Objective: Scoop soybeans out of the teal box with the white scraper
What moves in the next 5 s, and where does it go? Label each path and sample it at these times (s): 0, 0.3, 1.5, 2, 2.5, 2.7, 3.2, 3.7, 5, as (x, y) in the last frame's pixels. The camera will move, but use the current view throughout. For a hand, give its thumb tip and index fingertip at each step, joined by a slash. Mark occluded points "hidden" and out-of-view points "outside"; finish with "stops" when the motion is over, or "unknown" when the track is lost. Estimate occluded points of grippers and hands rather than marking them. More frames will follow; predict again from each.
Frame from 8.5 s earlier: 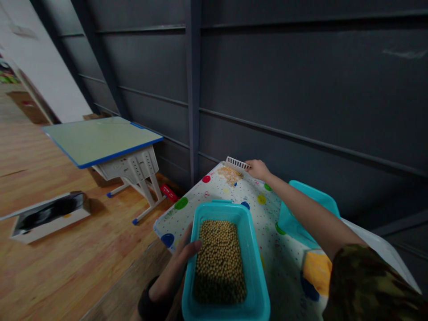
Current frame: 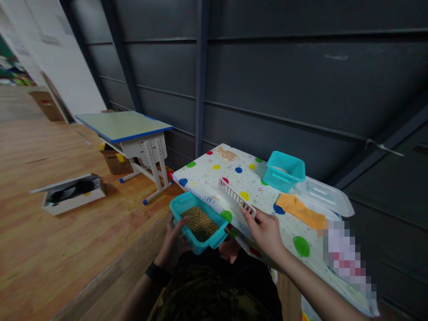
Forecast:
teal box with soybeans: (199, 223) (199, 223) hidden (193, 218) (190, 213) (189, 211) (189, 212) (192, 220) (187, 223)
white slotted scraper: (236, 201) (243, 190) (251, 176) (238, 165) (221, 177) (212, 181) (219, 178) (223, 191) (211, 162)
right hand: (243, 209)/(240, 216) (253, 201)/(248, 202) (257, 181)/(256, 185) (245, 172)/(243, 176) (230, 184)/(225, 184) (221, 189)/(216, 190) (226, 182)/(226, 191) (234, 195)/(231, 200) (215, 161)/(218, 163)

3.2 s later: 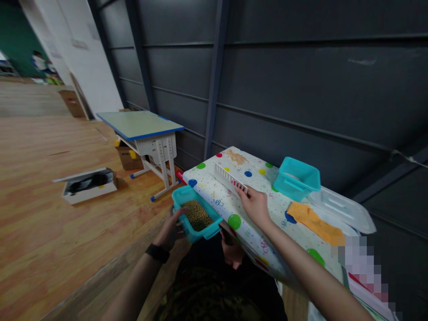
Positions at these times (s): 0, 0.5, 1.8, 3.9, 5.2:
teal box with soybeans: (197, 213) (200, 221) (195, 223) (199, 231) hidden
white slotted scraper: (229, 181) (233, 194) (221, 164) (239, 165) (252, 181)
left hand: (188, 206)/(182, 203) (191, 212)/(184, 209) (181, 215)/(178, 212) (187, 219)/(179, 219) unknown
right hand: (237, 186)/(235, 195) (244, 200)/(241, 205) (225, 164)/(228, 165) (246, 168)/(243, 168) (263, 187)/(258, 185)

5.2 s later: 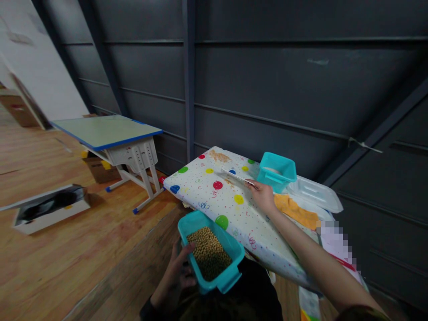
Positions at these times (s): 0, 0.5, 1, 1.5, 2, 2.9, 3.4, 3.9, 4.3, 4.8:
teal box with soybeans: hidden (206, 245) (206, 244) (205, 244) (203, 241) (198, 236) (198, 237) (198, 237) (200, 237) (220, 253)
white slotted scraper: (235, 180) (237, 185) (246, 185) (240, 191) (244, 190) (235, 215) (244, 188) (235, 230) (239, 182) (237, 191)
right hand: (247, 184)/(242, 183) (249, 193)/(243, 190) (251, 190)/(250, 198) (245, 196)/(242, 193) (247, 198)/(249, 181) (246, 228)/(236, 218) (253, 197)/(252, 194) (249, 237)/(237, 226) (248, 196)/(247, 193) (249, 201)/(248, 200)

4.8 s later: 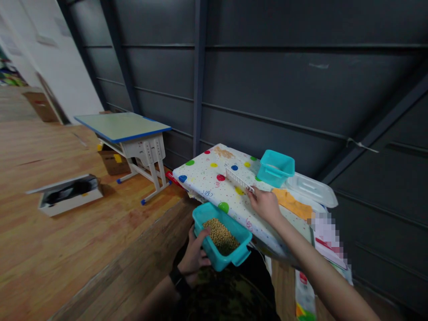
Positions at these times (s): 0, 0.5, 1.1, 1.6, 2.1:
teal box with soybeans: (221, 235) (228, 230) (220, 227) (220, 229) (212, 222)
white slotted scraper: (238, 183) (242, 202) (249, 191) (249, 171) (232, 173)
left hand: (210, 224)/(202, 223) (217, 221)/(207, 216) (210, 218)/(202, 215) (210, 218)/(202, 217) (201, 213)/(192, 212)
right hand: (249, 192)/(249, 192) (251, 213)/(252, 222) (256, 203)/(257, 210) (255, 177)/(258, 183) (241, 177)/(243, 182)

